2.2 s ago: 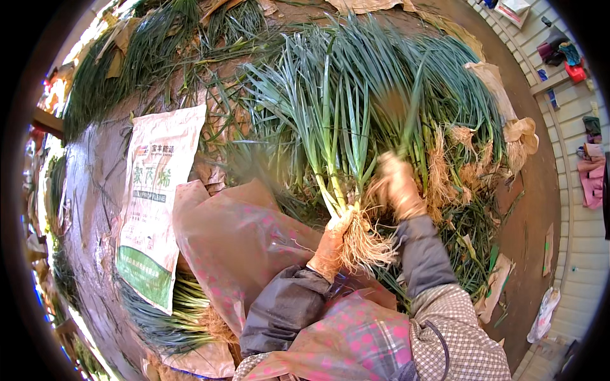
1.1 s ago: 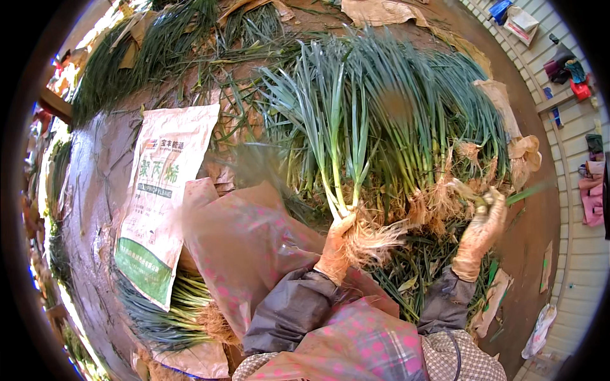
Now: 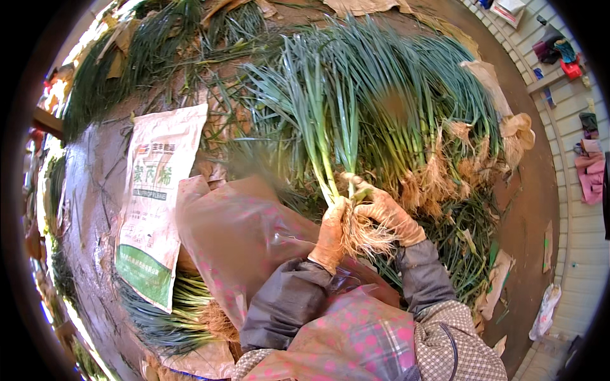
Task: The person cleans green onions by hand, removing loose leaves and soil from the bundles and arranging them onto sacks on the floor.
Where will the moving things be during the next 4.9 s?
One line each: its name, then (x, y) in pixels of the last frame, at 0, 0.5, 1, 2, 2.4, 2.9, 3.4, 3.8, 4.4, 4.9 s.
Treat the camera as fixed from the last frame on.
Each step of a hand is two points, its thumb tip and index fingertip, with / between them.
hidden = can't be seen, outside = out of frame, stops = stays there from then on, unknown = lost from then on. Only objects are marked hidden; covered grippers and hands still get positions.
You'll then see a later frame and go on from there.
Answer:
large bunch of green onions: (330, 152) (327, 155) (336, 155) (336, 160) (327, 164) (324, 169) (308, 167) (324, 168) (328, 166) (316, 157)
left hand: (341, 200)/(353, 202) (343, 201)/(351, 206) (360, 223)/(364, 216) (371, 218)/(375, 216) (363, 223)/(363, 221) (358, 215)/(356, 212) (338, 210)/(341, 212) (346, 210)/(353, 214) (357, 219)/(363, 204) (362, 209)/(366, 202)
right hand: (357, 213)/(353, 184) (433, 219)/(430, 209) (364, 188)/(354, 189) (400, 196)/(386, 195) (382, 175)/(375, 173) (410, 267)/(420, 266) (348, 195)/(352, 190) (388, 242)/(391, 234) (398, 195)/(393, 197) (385, 160)/(392, 164)

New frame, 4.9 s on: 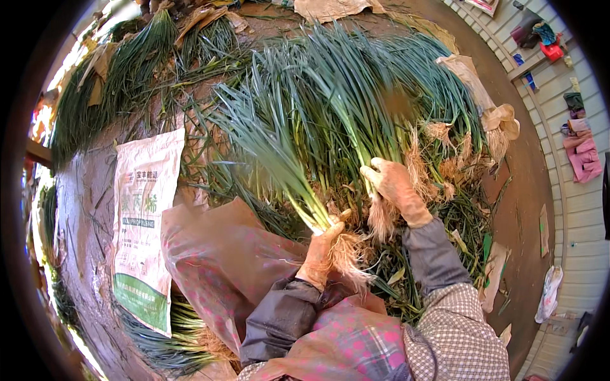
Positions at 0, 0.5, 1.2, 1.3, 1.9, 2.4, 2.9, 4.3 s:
large bunch of green onions: (291, 176) (292, 178) (296, 180) (301, 180) (308, 179) (311, 179) (307, 173) (314, 183)
left hand: (342, 224)/(346, 216) (332, 228)/(337, 226) (326, 228)/(333, 222) (327, 228)/(335, 224) (344, 238)/(350, 240) (336, 233)/(344, 234) (328, 246)/(339, 217) (345, 238)/(348, 231)
right hand: (362, 171)/(370, 174) (350, 234)/(351, 237) (345, 201)/(337, 198) (342, 219)/(337, 214) (349, 220)/(354, 194) (363, 226)/(355, 214) (395, 230)/(390, 238) (361, 205)/(366, 188)

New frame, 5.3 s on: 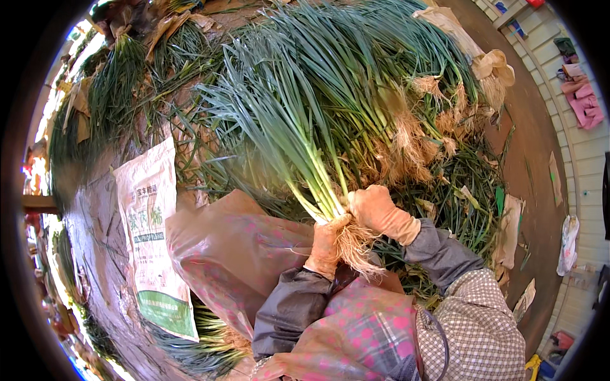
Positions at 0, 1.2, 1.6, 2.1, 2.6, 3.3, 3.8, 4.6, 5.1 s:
large bunch of green onions: (305, 162) (302, 144) (298, 149) (304, 156) (305, 160) (298, 164) (302, 161) (309, 157) (300, 165)
left hand: (345, 217)/(346, 209) (352, 216)/(356, 198) (359, 199)/(364, 182) (356, 209)/(363, 194) (353, 222)/(359, 203) (337, 213)/(349, 201) (333, 210)/(347, 199) (366, 217)/(360, 202) (350, 208)/(344, 196)
right hand: (345, 203)/(355, 204) (370, 118)/(380, 114) (372, 118)/(370, 129) (360, 145)/(353, 136) (367, 143)/(355, 138) (341, 138)/(336, 144) (364, 162)/(355, 164) (331, 134)/(348, 135) (351, 194)/(355, 181)

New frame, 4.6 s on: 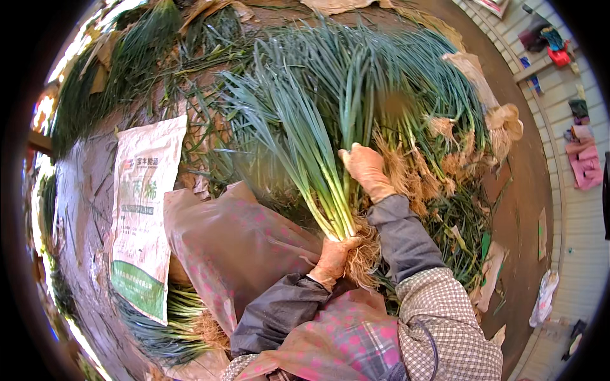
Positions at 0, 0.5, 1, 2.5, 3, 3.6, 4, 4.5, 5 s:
large bunch of green onions: (315, 171) (305, 176) (309, 178) (303, 178) (305, 180) (298, 180) (314, 181) (315, 178) (300, 182)
left hand: (358, 237)/(355, 223) (345, 227)/(341, 214) (339, 230)/(346, 218) (329, 233)/(344, 225) (321, 229)/(334, 221) (324, 237)/(335, 225) (348, 252)/(355, 240) (349, 236)/(358, 233) (343, 242)/(352, 236)
right hand: (339, 153)/(354, 157) (348, 214)/(353, 202) (400, 246)/(401, 236) (335, 158)/(325, 161) (340, 211)/(340, 202) (419, 272)/(421, 277) (346, 216)/(339, 212) (361, 195)/(353, 201) (339, 217)/(340, 224)

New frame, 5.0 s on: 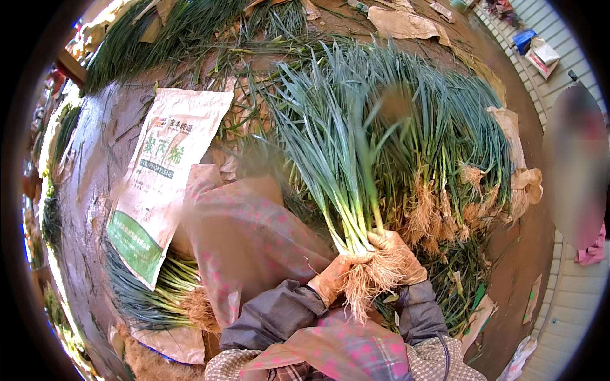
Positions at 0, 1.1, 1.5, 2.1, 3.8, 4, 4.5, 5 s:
large bunch of green onions: (345, 190) (356, 214) (371, 206) (259, 176) (137, 235) (84, 196) (170, 205) (172, 198)
left hand: (368, 258)/(377, 255) (369, 247)/(386, 253) (384, 221)/(392, 212) (245, 246)/(256, 226) (102, 290)/(98, 274) (91, 245)/(86, 231) (182, 214)/(187, 218) (166, 152)/(166, 137)
right hand: (371, 234)/(368, 241) (394, 265)/(367, 273) (384, 309)/(385, 283) (426, 279)/(417, 282) (435, 111)/(427, 109) (462, 138)/(452, 141) (475, 255)/(469, 256) (422, 193)/(430, 193)

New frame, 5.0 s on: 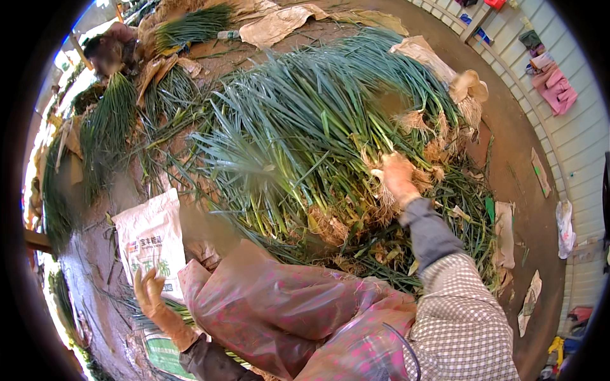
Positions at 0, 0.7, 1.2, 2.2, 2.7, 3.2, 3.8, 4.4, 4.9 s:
small bunch of green onions: (374, 133) (360, 174) (359, 180) (337, 181) (351, 173) (348, 185) (359, 191) (364, 192) (325, 210)
left hand: (154, 282)/(146, 270) (377, 232)/(376, 221) (374, 232)/(381, 227) (346, 234)/(342, 224) (364, 241)/(356, 225) (358, 233)/(365, 228) (342, 230)/(348, 236) (372, 254)/(375, 248) (376, 247)/(378, 237)
right hand: (378, 169)/(384, 164) (385, 210)/(379, 210) (372, 191)/(367, 197) (378, 248)/(376, 254) (358, 216)/(370, 220) (423, 250)/(431, 237) (372, 271)/(369, 275) (371, 218)/(367, 225) (373, 220)/(365, 222)

